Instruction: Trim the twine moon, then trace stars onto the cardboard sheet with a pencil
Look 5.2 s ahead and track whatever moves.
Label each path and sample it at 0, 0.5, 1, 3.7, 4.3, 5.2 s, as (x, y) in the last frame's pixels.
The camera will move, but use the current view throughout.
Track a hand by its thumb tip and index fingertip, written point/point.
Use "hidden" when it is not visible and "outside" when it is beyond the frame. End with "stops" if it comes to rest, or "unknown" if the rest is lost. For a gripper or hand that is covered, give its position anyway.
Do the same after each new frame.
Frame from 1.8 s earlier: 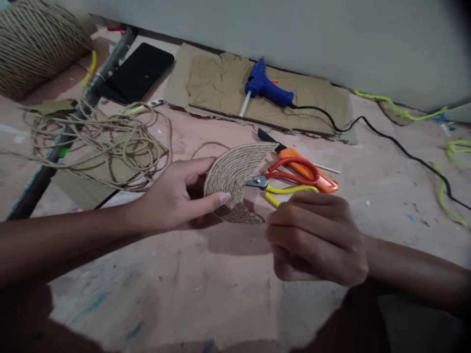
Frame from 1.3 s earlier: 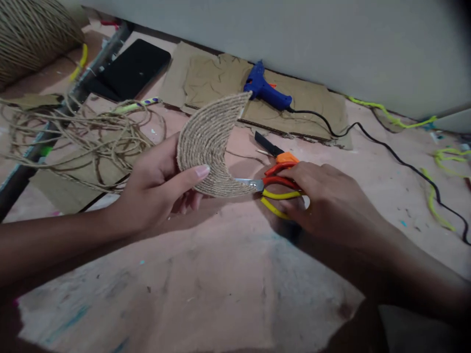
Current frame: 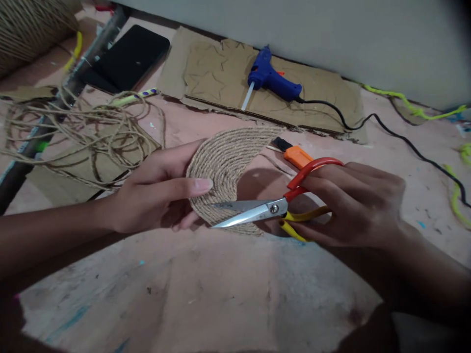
twine-covered crescent moon: (217, 171) (218, 173) (217, 175) hidden (196, 132) (199, 138)
red and yellow scissors: (277, 208) (275, 209) (275, 211) (302, 195) (296, 191) (310, 179)
right hand: (277, 213)/(296, 196) (271, 209)/(297, 195) (280, 206)/(302, 201) (308, 207)/(309, 190) (301, 191)/(319, 179) (308, 188)/(330, 172)

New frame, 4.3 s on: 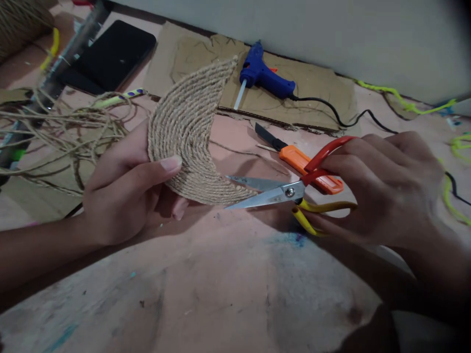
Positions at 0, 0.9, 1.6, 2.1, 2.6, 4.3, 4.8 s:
twine-covered crescent moon: (184, 135) (188, 141) (209, 164) (221, 177) (224, 170) (216, 182) (214, 180)
red and yellow scissors: (293, 192) (306, 180) (297, 206) (316, 194) (364, 175) (346, 197) (372, 173)
left hand: (196, 161)/(178, 192) (197, 161)/(182, 181) unknown
right hand: (298, 192)/(315, 179) (305, 189)/(326, 173) (291, 213)/(320, 184) (304, 208)/(336, 166) (333, 209)/(374, 148) (341, 206)/(394, 177) (364, 190)/(395, 163)

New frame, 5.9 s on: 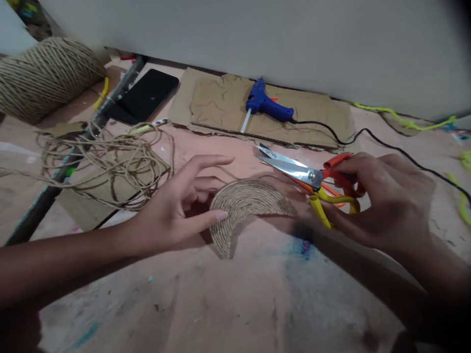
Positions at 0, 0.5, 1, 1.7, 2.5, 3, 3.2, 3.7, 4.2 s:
twine-covered crescent moon: (239, 201) (231, 224) (233, 215) (235, 216) (239, 212) (233, 192) (233, 194) (232, 201) (234, 199)
red and yellow scissors: (314, 177) (294, 209) (280, 207) (277, 210) (291, 199) (294, 191) (293, 192) (292, 197) (293, 189)
left hand: (231, 213)/(237, 166) (234, 202)/(219, 200) (226, 195)/(218, 177) (231, 204)/(215, 176) (228, 188)/(222, 203) (216, 192)/(216, 190) (216, 198)/(217, 193) (210, 203)/(215, 195) (211, 201)/(212, 194)
right hand: (308, 193)/(323, 174) (299, 219)/(302, 203) (283, 219)/(293, 202) (281, 223)/(287, 208) (289, 214)/(301, 196) (290, 203)/(308, 186) (293, 202)/(309, 190) (299, 200)/(314, 194) (294, 196)/(315, 190)

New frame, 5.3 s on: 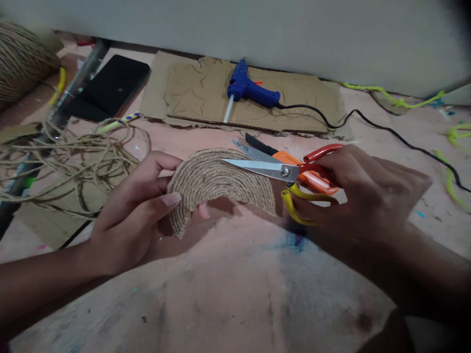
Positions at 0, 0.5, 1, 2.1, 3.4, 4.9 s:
twine-covered crescent moon: (217, 176) (218, 169) (206, 162) (232, 219) (223, 148) (227, 157)
red and yellow scissors: (288, 173) (318, 156) (291, 174) (307, 128) (310, 128) (367, 167)
left hand: (190, 196)/(174, 179) (191, 191)/(180, 178) (196, 190)/(200, 163) (209, 222)/(231, 199) (192, 160)/(187, 141) (276, 183)/(297, 120)
right hand: (297, 181)/(311, 170) (300, 174)/(325, 159) (290, 183)/(306, 166) (312, 141)/(313, 131) (308, 143)/(315, 127) (253, 202)/(277, 96)

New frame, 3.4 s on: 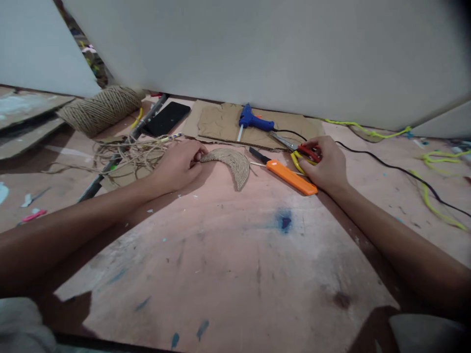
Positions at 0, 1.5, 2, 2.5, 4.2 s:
orange utility knife: (285, 174) (285, 174) (280, 167) (277, 162) (277, 162)
left hand: (209, 166)/(206, 153) (264, 173)/(276, 137) (268, 151)/(265, 145) (256, 106)/(259, 94) (242, 109)/(251, 90)
right hand: (298, 160)/(302, 148) (250, 191)/(254, 121) unknown

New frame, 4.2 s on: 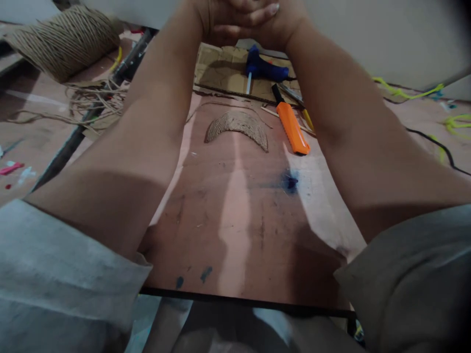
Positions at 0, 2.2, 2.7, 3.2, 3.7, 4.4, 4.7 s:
twine-covered crescent moon: (237, 123) (237, 123) (237, 123) (237, 123) (247, 102) (252, 99) (252, 99)
small cardboard star: hidden (110, 143) (174, 148) (214, 150) (232, 153) (260, 157) (257, 153)
right hand: (228, 31)/(249, 32) (254, 154)/(242, 149) (251, 156)/(243, 152) (251, 156)/(242, 149) (252, 152)/(247, 128) (251, 156)/(254, 150) (248, 152)/(255, 150)

